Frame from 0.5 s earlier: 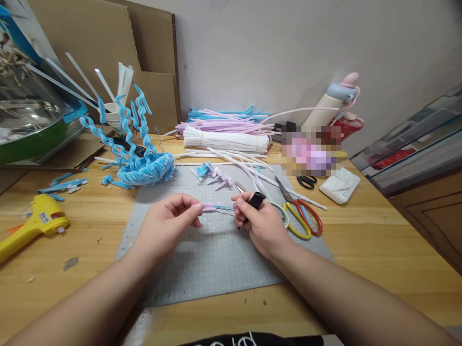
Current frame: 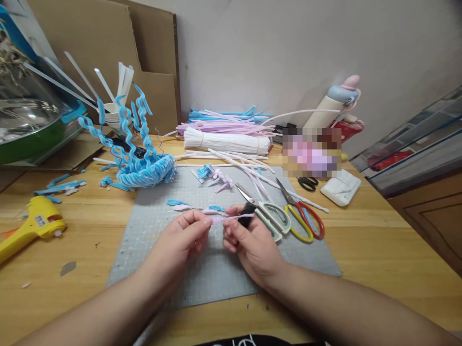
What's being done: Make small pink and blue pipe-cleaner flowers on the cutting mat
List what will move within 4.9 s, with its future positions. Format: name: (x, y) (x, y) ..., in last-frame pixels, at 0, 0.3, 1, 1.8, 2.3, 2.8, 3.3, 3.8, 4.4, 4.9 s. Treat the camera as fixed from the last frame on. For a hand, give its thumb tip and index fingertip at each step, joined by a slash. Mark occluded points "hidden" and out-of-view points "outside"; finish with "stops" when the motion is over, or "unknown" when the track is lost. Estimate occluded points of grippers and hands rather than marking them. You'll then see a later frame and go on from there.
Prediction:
black lighter: (246, 214) (254, 209) (230, 217) (227, 218) (227, 218) (226, 220) (235, 210) (235, 209) (230, 219) (228, 219)
lilac pipe-cleaner petal with wire stem: (217, 220) (219, 222) (213, 215) (212, 217) (210, 216) (212, 219) (209, 215) (208, 214) (209, 208) (210, 207)
left hand: (213, 217)/(205, 230) (218, 220)/(207, 231) (212, 216)/(201, 231) (213, 217)/(198, 233) (208, 216)/(194, 231) (210, 217)/(195, 233) (209, 216)/(195, 230) (209, 216)/(195, 231) (212, 213)/(205, 214) (204, 212)/(203, 211)
right hand: (230, 222)/(231, 218) (242, 207)/(239, 212) (225, 218)/(228, 233) (223, 220)/(224, 233) (224, 220)/(228, 232) (223, 221)/(225, 233) (231, 211)/(233, 224) (232, 210)/(233, 225) (221, 221)/(220, 232) (226, 218)/(223, 233)

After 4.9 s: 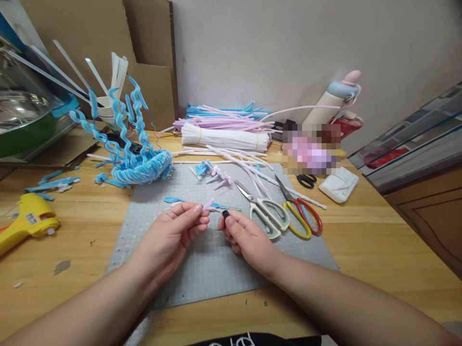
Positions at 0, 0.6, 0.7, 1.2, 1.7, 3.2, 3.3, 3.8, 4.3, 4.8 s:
black lighter: (226, 216) (231, 217) (231, 217) (229, 214) (239, 204) (228, 217) (228, 217) (228, 216) (226, 215) (225, 219)
lilac pipe-cleaner petal with wire stem: (208, 205) (210, 211) (210, 211) (215, 213) (211, 211) (210, 211) (211, 211) (214, 214) (211, 211) (212, 210)
left hand: (202, 209)/(201, 209) (213, 214)/(204, 216) (214, 215)/(205, 217) (216, 217)/(208, 219) (213, 215)/(204, 218) (211, 213)/(202, 210) (211, 214)/(202, 211) (216, 217)/(205, 215) (212, 212)/(207, 211) (213, 212)/(207, 214)
right hand: (224, 215)/(221, 230) (221, 220)/(222, 226) (222, 221)/(221, 227) (224, 218)/(222, 226) (235, 205)/(231, 216) (224, 219)/(227, 230) (223, 220)/(229, 230) (224, 218)/(223, 227) (223, 216)/(226, 231) (221, 221)/(223, 231)

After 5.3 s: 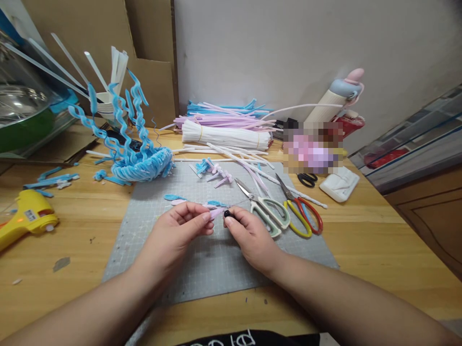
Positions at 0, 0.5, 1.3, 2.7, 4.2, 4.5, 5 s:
black lighter: (228, 215) (227, 215) (260, 211) (235, 213) (243, 201) (243, 201) (234, 208)
lilac pipe-cleaner petal with wire stem: (216, 213) (216, 213) (213, 276) stops
left hand: (216, 214)/(207, 215) (219, 216)/(209, 217) (205, 209)/(206, 208) (215, 211)/(203, 213) (213, 211)/(202, 213) (213, 211)/(201, 212) (207, 203)/(196, 204)
right hand: (225, 219)/(226, 228) (224, 218)/(222, 227) (262, 198)/(252, 213) (227, 213)/(225, 219) (239, 203)/(239, 214) (239, 203)/(239, 215) (229, 210)/(230, 223)

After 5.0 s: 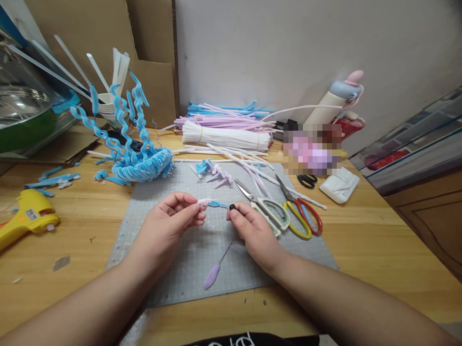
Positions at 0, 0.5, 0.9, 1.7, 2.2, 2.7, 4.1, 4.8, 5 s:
black lighter: (233, 209) (236, 210) (266, 201) (234, 215) (232, 213) (229, 216) (243, 199) (238, 204) (242, 213)
pale pink pipe-cleaner petal with wire stem: (204, 202) (206, 200) (208, 204) (214, 209) (216, 212) (216, 213) (213, 210) stops
left hand: (207, 204)/(196, 204) (210, 206)/(202, 205) (210, 210)/(202, 207) (214, 211)/(205, 206) (217, 213)/(207, 209) (216, 214)/(208, 209) (214, 211)/(206, 207) (213, 211)/(207, 206) (214, 212)/(212, 207)
right hand: (229, 210)/(230, 223) (229, 213)/(222, 217) (247, 197)/(250, 202) (222, 217)/(228, 225) (225, 214)/(226, 224) (223, 219)/(222, 226) (239, 199)/(238, 214) (234, 204)/(233, 216) (223, 216)/(232, 221)

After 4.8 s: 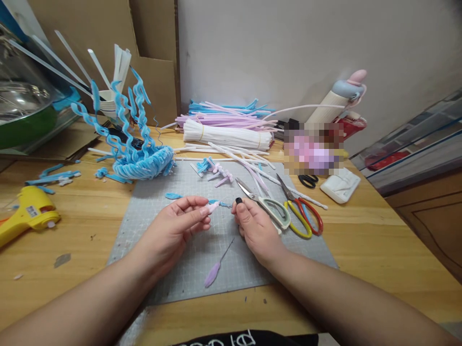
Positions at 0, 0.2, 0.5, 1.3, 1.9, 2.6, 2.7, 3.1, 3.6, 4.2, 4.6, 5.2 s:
black lighter: (239, 203) (243, 212) (259, 206) (245, 213) (245, 215) (243, 213) (238, 206) (237, 214) stops
pale pink pipe-cleaner petal with wire stem: (213, 208) (213, 207) (215, 210) (221, 219) (221, 223) (215, 210) stops
left hand: (214, 209)/(209, 204) (216, 210)/(213, 206) (217, 212)/(212, 209) (224, 221)/(220, 218) (229, 226)/(225, 231) (222, 216)/(211, 216) (219, 212)/(209, 214) (220, 214)/(209, 214) (222, 215)/(211, 217) (215, 211)/(207, 211) (212, 209)/(209, 207) (217, 214)/(207, 212)
right hand: (235, 202)/(234, 215) (224, 214)/(233, 219) (239, 203)/(240, 205) (221, 217)/(224, 217) (221, 220)/(226, 218) (242, 200)/(233, 211) (238, 202)/(231, 215) (227, 215)/(230, 221) stops

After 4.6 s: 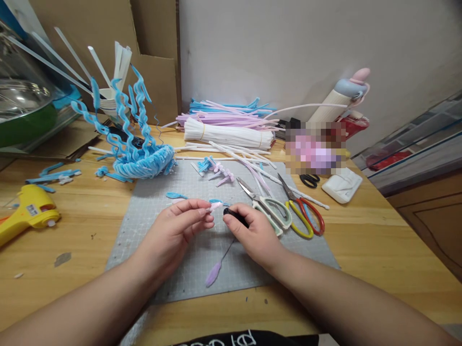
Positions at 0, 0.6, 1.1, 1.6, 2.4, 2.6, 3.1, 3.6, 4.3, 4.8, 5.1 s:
black lighter: (235, 216) (238, 215) (238, 214) (236, 215) (234, 215) (234, 214) (252, 211) (249, 213) stops
pale pink pipe-cleaner petal with wire stem: (216, 206) (217, 208) (217, 208) (215, 207) (217, 207) (217, 208) (218, 210) (223, 217) (224, 217) (220, 214) (226, 221)
left hand: (213, 208)/(210, 207) (218, 213)/(209, 211) (219, 213)/(209, 212) (216, 206)/(210, 208) (215, 211)/(209, 213) (218, 211)/(210, 213) (220, 217)/(209, 215) (227, 227)/(218, 222) (229, 223)/(220, 228) (224, 217)/(216, 226) (228, 222)/(219, 224)
right hand: (223, 217)/(225, 224) (226, 216)/(228, 223) (226, 215)/(227, 220) (224, 217)/(224, 222) (225, 218)/(224, 223) (225, 216)/(225, 223) (229, 210)/(232, 210) (223, 215)/(228, 215) (223, 218)/(229, 220) (225, 215)/(225, 216) (224, 218)/(229, 224)

